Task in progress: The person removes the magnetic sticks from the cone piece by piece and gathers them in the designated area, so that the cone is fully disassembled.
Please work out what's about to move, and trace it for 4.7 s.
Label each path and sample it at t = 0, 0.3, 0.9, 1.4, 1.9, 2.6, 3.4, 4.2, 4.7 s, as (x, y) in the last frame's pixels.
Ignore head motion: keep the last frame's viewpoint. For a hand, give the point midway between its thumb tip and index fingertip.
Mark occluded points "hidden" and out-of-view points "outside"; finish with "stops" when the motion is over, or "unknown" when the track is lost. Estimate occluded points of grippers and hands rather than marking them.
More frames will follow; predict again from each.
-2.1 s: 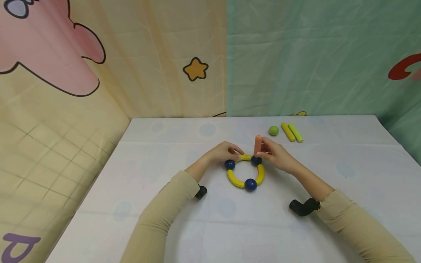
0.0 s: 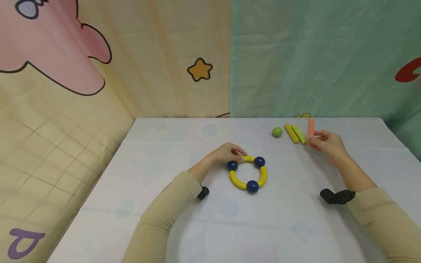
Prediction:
yellow curved magnetic stick: (264, 176) (264, 176) (264, 176) (264, 176) (264, 176) (264, 176) (261, 175) (258, 171) (256, 169)
yellow curved magnetic stick: (237, 182) (237, 182) (237, 182) (237, 182) (237, 182) (237, 182) (235, 184) (237, 187) (246, 193)
yellow curved magnetic stick: (247, 159) (247, 159) (247, 159) (247, 159) (247, 159) (247, 159) (242, 160) (236, 161) (229, 171)
dark blue magnetic ball: (259, 162) (259, 162) (259, 162) (259, 162) (259, 162) (259, 162) (255, 161) (248, 159) (242, 160)
dark blue magnetic ball: (253, 186) (253, 186) (253, 186) (253, 186) (253, 186) (253, 186) (253, 187) (254, 185) (260, 183)
dark blue magnetic ball: (232, 166) (232, 166) (232, 166) (232, 166) (232, 166) (232, 166) (229, 169) (226, 173) (230, 184)
right hand: (310, 134) (314, 136) (310, 136) (309, 136) (313, 135) (279, 157) (259, 171) (253, 167) (249, 165)

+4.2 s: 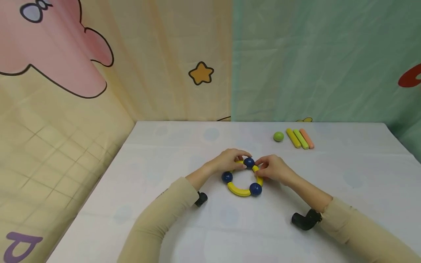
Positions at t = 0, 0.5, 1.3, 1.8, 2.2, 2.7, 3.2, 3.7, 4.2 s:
yellow curved magnetic stick: (259, 175) (257, 173) (258, 172) (262, 172) (263, 173) (262, 171) (263, 171) (264, 169) (264, 166)
yellow curved magnetic stick: (237, 191) (246, 197) stops
yellow curved magnetic stick: (237, 164) (230, 175) stops
dark blue magnetic ball: (249, 163) (242, 164) stops
dark blue magnetic ball: (227, 177) (230, 188) stops

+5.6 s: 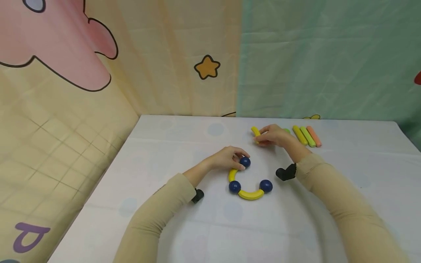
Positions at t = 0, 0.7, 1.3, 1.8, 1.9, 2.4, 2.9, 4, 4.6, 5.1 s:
left hand: (246, 164) (246, 163) (247, 163) (246, 162) (246, 162) (241, 161) (244, 182) (242, 175) stops
right hand: (256, 137) (252, 136) (252, 135) (257, 134) (258, 135) (262, 146) (266, 171) (265, 185) (264, 187) (262, 189)

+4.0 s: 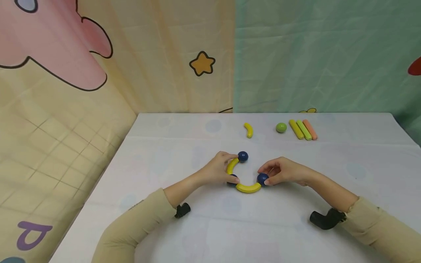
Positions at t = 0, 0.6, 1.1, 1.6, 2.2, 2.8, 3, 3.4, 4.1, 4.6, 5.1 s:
dark blue magnetic ball: (262, 179) (263, 179) (263, 179) (262, 177) (262, 177) (262, 175) (265, 172) (270, 163) (280, 146) (283, 139) (282, 139)
right hand: (262, 179) (260, 181) (258, 183) (256, 182) (256, 182) (256, 179) (258, 175) (263, 165) (275, 145) (278, 138) (279, 137)

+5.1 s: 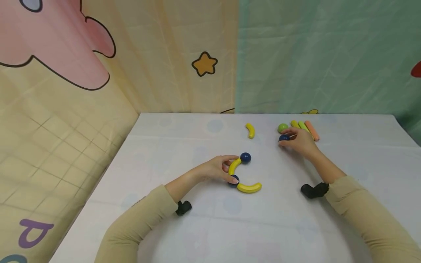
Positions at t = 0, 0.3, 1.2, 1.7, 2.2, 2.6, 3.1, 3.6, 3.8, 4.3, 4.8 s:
yellow curved magnetic stick: (249, 189) (249, 189) (249, 189) (249, 189) (249, 189) (249, 189) (248, 189) (254, 191) (258, 185) (264, 176) (267, 172)
dark blue magnetic ball: (245, 158) (245, 158) (245, 158) (245, 158) (245, 158) (245, 158) (247, 159) (247, 163) (247, 163) stops
right hand: (281, 138) (282, 138) (274, 145) (252, 181) (249, 189) (247, 192) (244, 193) (249, 194) (253, 189) (259, 178) (261, 173)

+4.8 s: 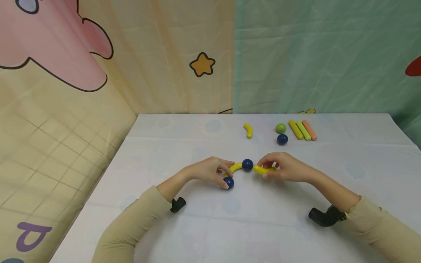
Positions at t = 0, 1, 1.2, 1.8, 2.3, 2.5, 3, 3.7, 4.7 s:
yellow curved magnetic stick: (265, 171) (243, 133) (238, 128) stops
dark blue magnetic ball: (228, 183) (228, 183) (227, 183) (228, 183) (228, 183) (228, 183) (229, 182) (228, 183) (238, 189)
left hand: (229, 184) (229, 183) (228, 183) (229, 183) (229, 183) (229, 183) (230, 182) (233, 168) (237, 169)
right hand: (259, 173) (241, 133) (236, 129) (233, 128) (233, 127) (233, 127) (240, 131) (249, 161) (240, 163)

